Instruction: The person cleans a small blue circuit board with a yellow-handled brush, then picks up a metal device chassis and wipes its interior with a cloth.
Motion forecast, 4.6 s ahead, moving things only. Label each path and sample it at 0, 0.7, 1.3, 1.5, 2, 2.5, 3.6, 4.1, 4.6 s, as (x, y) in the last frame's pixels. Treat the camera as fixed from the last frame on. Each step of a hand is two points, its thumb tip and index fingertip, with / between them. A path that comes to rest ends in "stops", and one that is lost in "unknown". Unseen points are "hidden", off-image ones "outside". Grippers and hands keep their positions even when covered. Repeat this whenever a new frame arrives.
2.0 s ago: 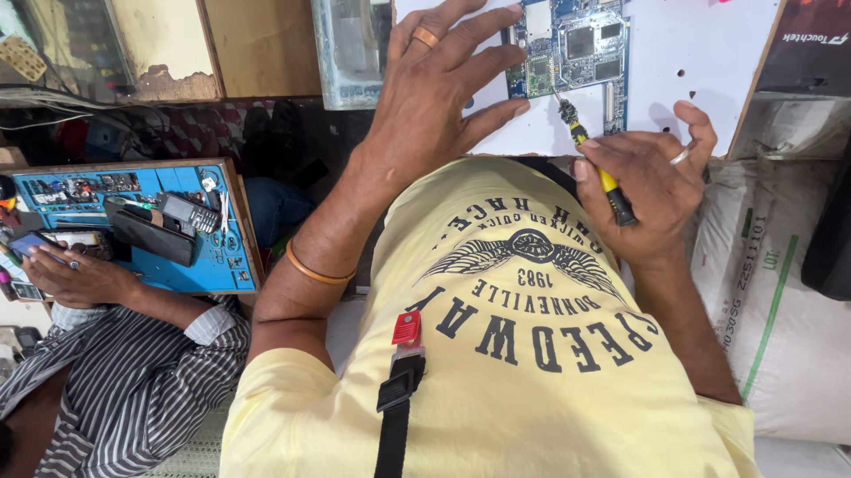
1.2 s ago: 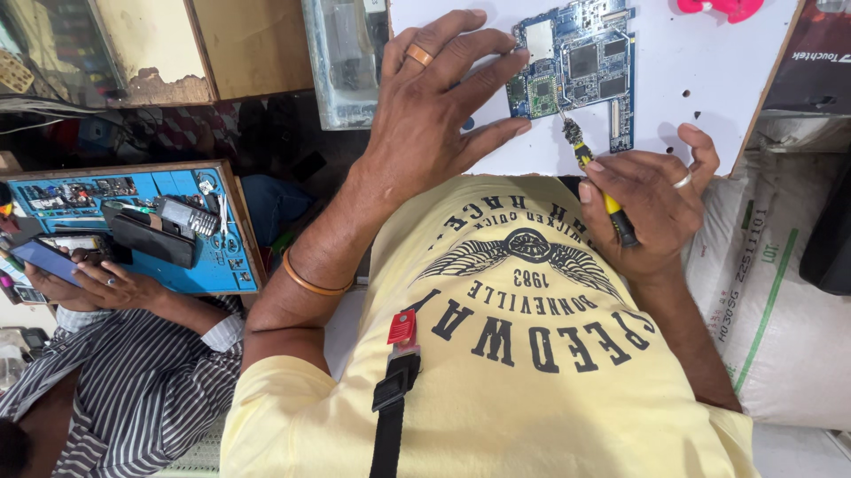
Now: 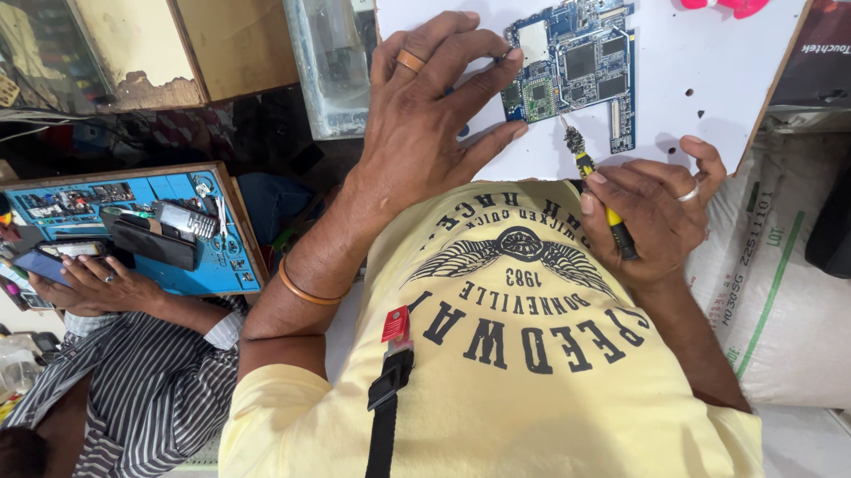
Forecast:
small blue circuit board: (566, 64) (564, 61) (560, 56) (565, 57) (575, 47) (579, 45) (563, 40) (564, 29) hidden
yellow and black screwdriver: (598, 190) (590, 180) (587, 154) (590, 178) (610, 185) (596, 177) (574, 146) (623, 165) (699, 131)
left hand: (512, 131)/(517, 66) (517, 130)/(512, 61) (511, 128)/(511, 58) (521, 123)/(510, 58) (524, 117)/(512, 51) (518, 80)/(514, 49) (509, 76)/(503, 50) (506, 60)/(498, 37) unknown
right hand: (587, 195)/(590, 188) (575, 178)/(580, 167) (569, 154)/(571, 138) (577, 178)/(579, 164) (595, 182)/(598, 177) (587, 183)/(588, 172) (571, 155)/(570, 150) (608, 163)/(609, 162) (682, 132)/(689, 118)

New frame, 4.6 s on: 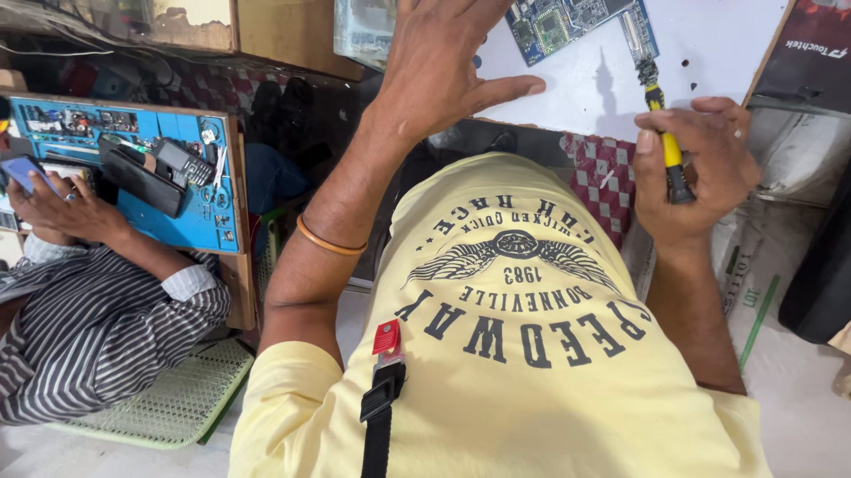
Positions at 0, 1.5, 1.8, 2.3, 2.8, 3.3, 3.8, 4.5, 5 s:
small blue circuit board: hidden (574, 7) (569, 15) (572, 15) (569, 15) (555, 9) (551, 16) (553, 11) (560, 4)
yellow and black screwdriver: (664, 129) (650, 128) (640, 137) (632, 123) (619, 121) (590, 99) (601, 118) (599, 100) (599, 88)
right hand: (649, 128)/(656, 115) (640, 125)/(646, 112) (634, 130)/(633, 119) (616, 125)/(629, 111) (604, 118)/(614, 101) (584, 108)/(588, 96) (591, 109)/(593, 97) (586, 106)/(590, 96) (590, 103)/(593, 89)

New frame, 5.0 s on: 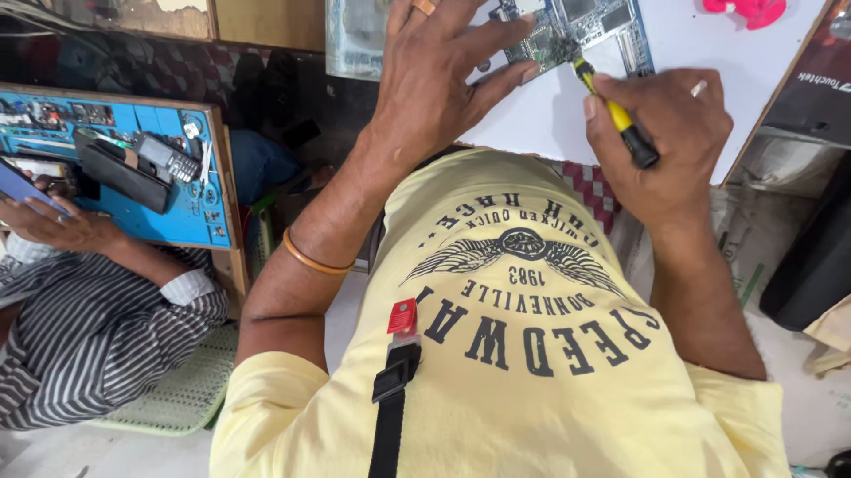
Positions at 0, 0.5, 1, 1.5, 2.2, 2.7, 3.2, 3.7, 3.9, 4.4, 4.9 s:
small blue circuit board: (569, 19) (563, 32) (535, 75) (545, 29) (540, 26) (538, 31) (540, 21) (543, 18) (544, 12) (546, 4) (550, 15)
yellow and black screwdriver: (609, 106) (639, 123) (642, 133) (635, 140) (586, 150) (575, 137) (582, 152) (585, 144) (583, 126) (588, 115) (587, 149)
left hand: (526, 81)/(523, 35) (498, 59)/(512, 28) (495, 128)/(521, 61) (523, 101)/(508, 13) (527, 78)/(510, 21) (524, 79)/(511, 28) (528, 67)/(512, 17) (526, 62)/(515, 7) (529, 63)/(514, 11) (527, 60)/(515, 3) (531, 61)/(522, 4)
right hand: (599, 120)/(602, 107) (624, 120)/(631, 104) (631, 132)/(638, 119) (625, 131)/(627, 124) (582, 153)/(584, 141) (565, 138)/(571, 133) (575, 149)/(578, 141) (573, 130)/(575, 122) (573, 127)/(577, 119) (574, 122)/(580, 115) (575, 145)/(583, 136)

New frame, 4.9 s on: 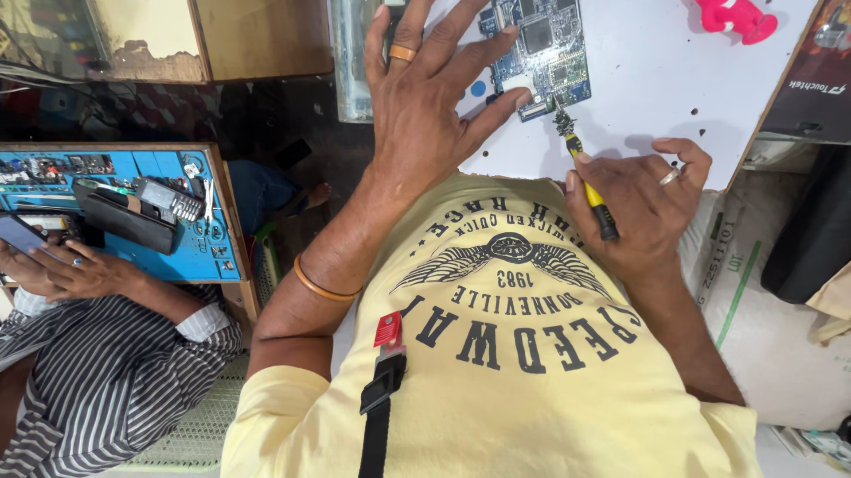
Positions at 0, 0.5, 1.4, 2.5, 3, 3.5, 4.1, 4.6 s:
small blue circuit board: (537, 52) (551, 60) (512, 53) (517, 41) (524, 34) (518, 43) (544, 49) (495, 50)
yellow and black screwdriver: (585, 175) (640, 172) (538, 175) (523, 164) (519, 143) (524, 176) (628, 175) (678, 186)
left hand: (523, 96)/(509, 43) (509, 87)/(524, 38) (468, 86)/(463, 44) (477, 83)/(470, 46) (475, 85)/(471, 48) (477, 78)/(472, 43) (477, 56)/(470, 27) unknown
right hand: (573, 171)/(580, 162) (617, 170)/(626, 156) (535, 172)/(537, 159) (528, 162)/(532, 158) (526, 157)/(532, 161) (518, 151)/(524, 155) (615, 167)/(622, 162) (664, 175)/(676, 166)

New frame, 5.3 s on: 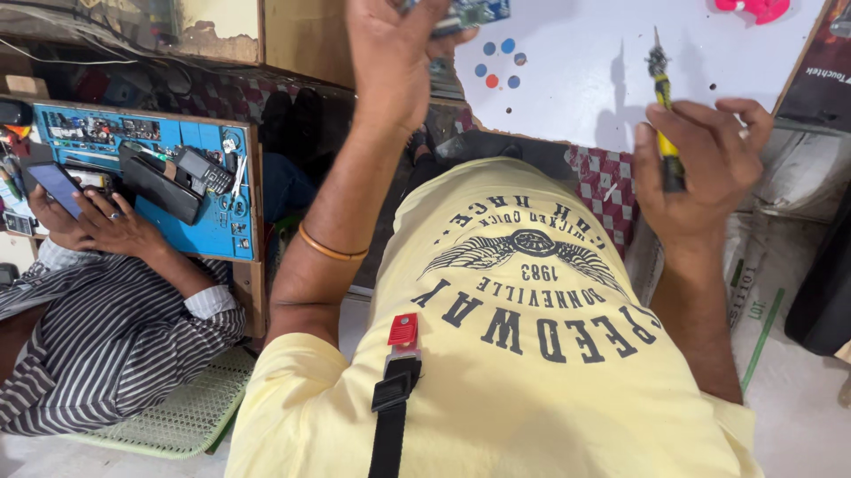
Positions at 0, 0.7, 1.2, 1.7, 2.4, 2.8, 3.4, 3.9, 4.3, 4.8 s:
small blue circuit board: (468, 11) (461, 3) (485, 2) outside (498, 7) (507, 10) (517, 17) (528, 36) (533, 39) (516, 31)
yellow and black screwdriver: (665, 117) (615, 51) (608, 41) (631, 13) stops
left hand: outside outside (468, 17)/outside (474, 27)/outside (490, 53)/outside (494, 60)/outside (501, 68)/outside (507, 83)/outside (504, 75)/outside (494, 29)/outside
right hand: (641, 133)/(651, 113) (584, 152)/(634, 86) (598, 148)/(642, 105) (602, 144)/(642, 105) (603, 145)/(637, 112) (609, 136)/(648, 103) (621, 131)/(656, 103) (610, 44)/outside (616, 53)/(637, 14) (590, 66)/(612, 32)

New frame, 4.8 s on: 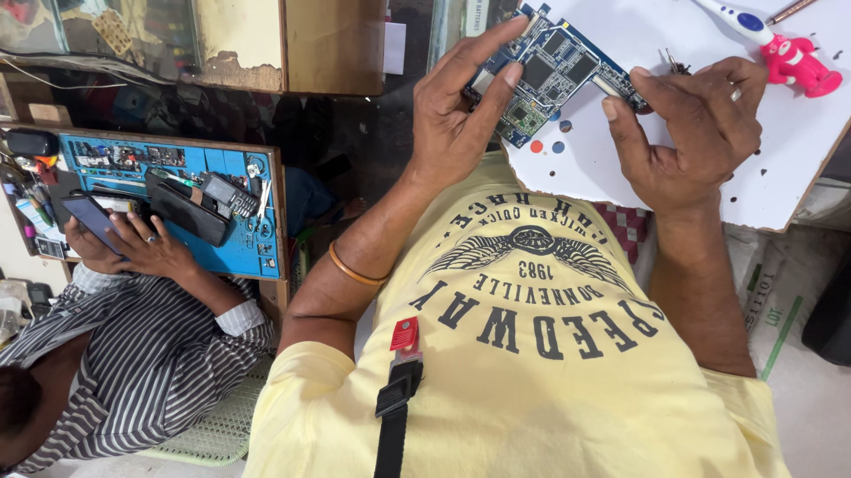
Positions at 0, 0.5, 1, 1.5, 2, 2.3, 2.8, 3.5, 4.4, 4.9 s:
small blue circuit board: (539, 76) (538, 74) (557, 76) (549, 85) (586, 73) (578, 73) outside (847, 20) (605, 50) (600, 45)
left hand: (516, 76)/(516, 30) (511, 76)/(508, 23) (517, 83)/(512, 10) (531, 115)/(517, 5) (528, 125)/(529, 47) (505, 85)/(496, 47) (461, 49)/(471, 36) (347, 49)/outside (565, 135)/(552, 37) (560, 127)/(538, 38)
right hand: (614, 105)/(636, 74) (602, 100)/(628, 66) (610, 93)/(636, 60) (600, 92)/(620, 63) (646, 78)/(669, 54) (640, 72)/(659, 44) (714, 31)/(710, 12) outside/(787, 62) (655, 60)/(687, 29) (660, 63)/(695, 19)

